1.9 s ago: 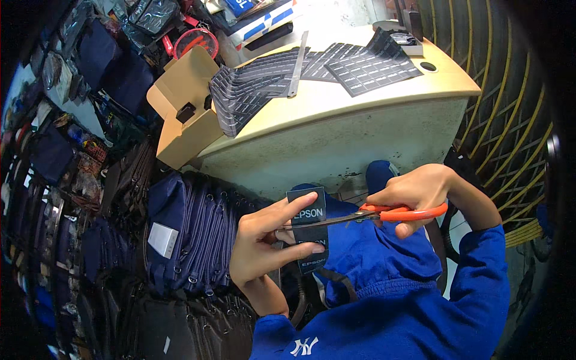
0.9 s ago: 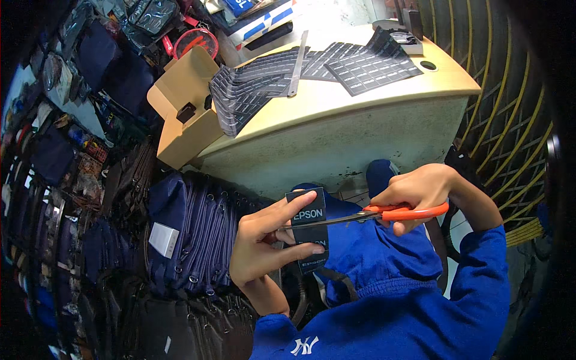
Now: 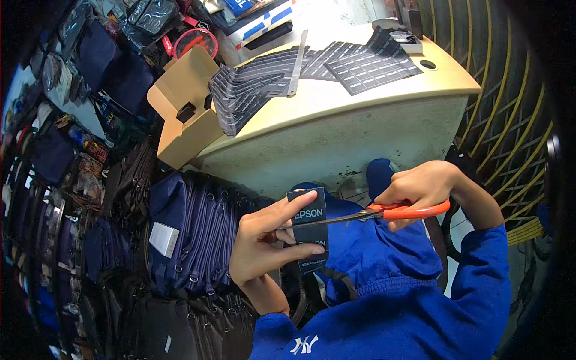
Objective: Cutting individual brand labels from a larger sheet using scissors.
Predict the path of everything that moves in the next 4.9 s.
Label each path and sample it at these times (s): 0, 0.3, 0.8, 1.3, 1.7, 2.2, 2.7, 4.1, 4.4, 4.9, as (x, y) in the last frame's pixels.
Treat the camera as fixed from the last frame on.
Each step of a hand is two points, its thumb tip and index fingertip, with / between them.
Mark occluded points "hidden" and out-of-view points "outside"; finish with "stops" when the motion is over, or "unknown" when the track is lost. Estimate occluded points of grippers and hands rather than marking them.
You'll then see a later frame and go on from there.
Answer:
orange-handled scissors: (371, 214) (371, 213) (370, 213) (368, 212) (374, 190) (366, 156) (358, 133) (421, 52) (387, 106) (350, 184)
black EPSON label strip: (310, 231) (310, 231) (308, 231) (311, 244) (308, 240) (321, 241) (328, 231) (309, 196) (304, 193) (319, 201)
single black EPSON label: hidden hidden hidden (307, 204) (296, 192) (312, 193) (335, 169) hidden hidden hidden
left hand: (319, 252)/(311, 194) (320, 251)/(312, 193) (317, 251)/(308, 194) (318, 251)/(308, 193) (316, 240)/(297, 179) (322, 249)/(307, 181) (331, 237)/(322, 178) (315, 197)/(293, 156) (305, 192)/(282, 164) (322, 200)/(300, 172)
right hand: (387, 233)/(405, 215) (388, 232)/(406, 215) (390, 236)/(401, 215) (389, 233)/(401, 211) (389, 209)/(392, 201) (353, 204)/(352, 189) (350, 176)/(354, 166) (411, 56)/(412, 60) (380, 120)/(381, 114) (343, 214)/(341, 198)

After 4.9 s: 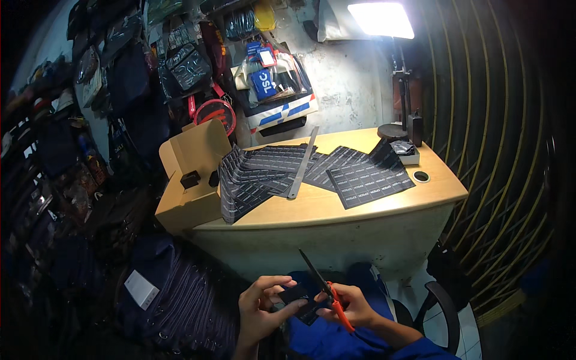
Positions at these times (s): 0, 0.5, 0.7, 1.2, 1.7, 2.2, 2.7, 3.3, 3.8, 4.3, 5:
orange-handled scissors: (328, 291) (323, 291) (316, 290) (334, 280) (329, 293) (331, 296) (375, 275) (349, 322) (340, 327) stops
black EPSON label strip: (299, 302) (288, 301) (277, 299) (291, 288) (288, 296) (284, 305) (271, 323) (267, 334) (277, 342) stops
left hand: (302, 303)/(287, 278) (302, 312)/(261, 275) (287, 312)/(259, 291) (290, 308)/(280, 281) (298, 309)/(287, 279) (291, 316)/(279, 284) (280, 331)/(261, 291) (276, 343)/(261, 300) (282, 353)/(282, 311) stops
right hand: (318, 314)/(318, 301) (302, 313)/(307, 304) (291, 312)/(297, 303) (304, 301)/(309, 297) (304, 311)/(309, 304) (310, 326)/(313, 299) (372, 321)/(341, 282) (362, 357)/(347, 322) (357, 355)/(344, 329) (353, 357)/(342, 333) (359, 357)/(342, 334)

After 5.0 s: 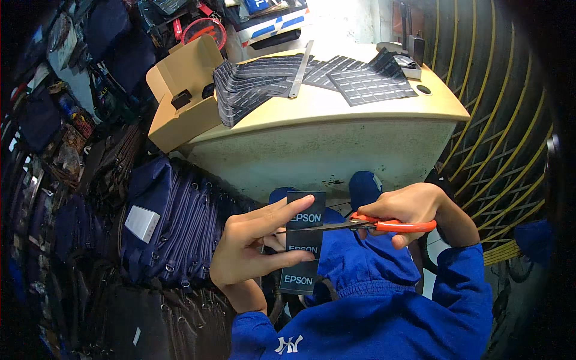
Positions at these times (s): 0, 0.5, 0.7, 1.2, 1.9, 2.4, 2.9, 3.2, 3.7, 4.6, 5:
orange-handled scissors: (362, 224) (362, 225) (362, 226) (362, 226) (363, 227) (364, 228) (363, 228) (363, 227) (362, 226) (373, 173) (356, 148)
black EPSON label strip: (301, 243) (302, 243) (302, 243) (303, 244) (303, 245) (303, 246) (303, 246) (303, 245) (302, 245) (307, 263) (314, 245)
single black EPSON label: hidden hidden hidden hidden hidden hidden hidden hidden hidden (311, 196) (319, 179)
left hand: (305, 260)/(305, 196) (307, 261)/(305, 196) (307, 261)/(306, 198) (306, 262)/(309, 198) (306, 262)/(310, 198) (306, 264)/(310, 200) (306, 265)/(309, 200) (307, 265)/(309, 200) (301, 263)/(306, 202) (311, 259)/(309, 186) (314, 244)/(307, 175)
right hand: (393, 254)/(363, 233) (402, 256)/(360, 230) (400, 260)/(361, 230) (391, 257)/(366, 235) (385, 256)/(372, 234) (381, 252)/(377, 236) (381, 249)/(382, 236) (381, 249)/(382, 236) (379, 249)/(386, 234) (356, 217)/(357, 196) (337, 186)/(339, 183)

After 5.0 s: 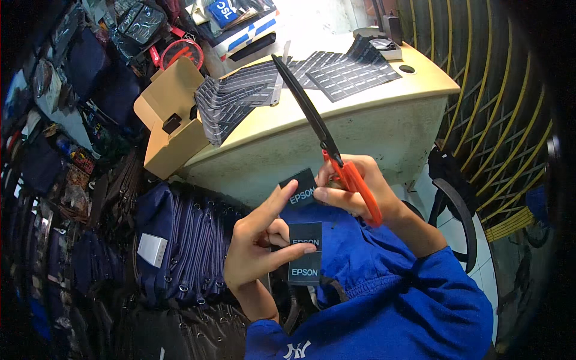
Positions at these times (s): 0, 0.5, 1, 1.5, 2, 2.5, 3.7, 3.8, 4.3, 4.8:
orange-handled scissors: (332, 151) (363, 52) (404, 38) (369, 95) (308, 153) (330, 155) (358, 215) stops
black EPSON label strip: (305, 254) (291, 237) (287, 229) (293, 199) (284, 185) (284, 190) (300, 218) stops
single black EPSON label: (300, 189) (349, 63) hidden hidden hidden hidden hidden hidden hidden hidden
left hand: (306, 252)/(287, 186) (294, 236)/(274, 182) (289, 225)/(267, 200) (297, 214)/(282, 187) (295, 208)/(274, 172) (292, 211)/(274, 171) (307, 246)/(298, 193) stops
right hand: (318, 193)/(321, 189) (357, 68)/(360, 71) (397, 41)/(400, 45) (360, 110)/(360, 111) (297, 189)/(298, 177) (322, 202)/(318, 172) (388, 240)/(365, 222) (385, 241)/(363, 223) stops

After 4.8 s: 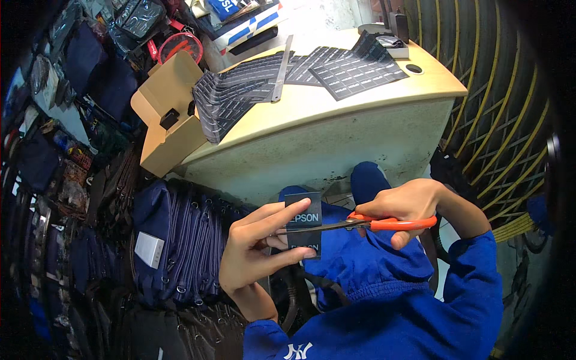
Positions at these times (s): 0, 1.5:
right hand: (388, 255)/(366, 233) (371, 245)/(379, 231)

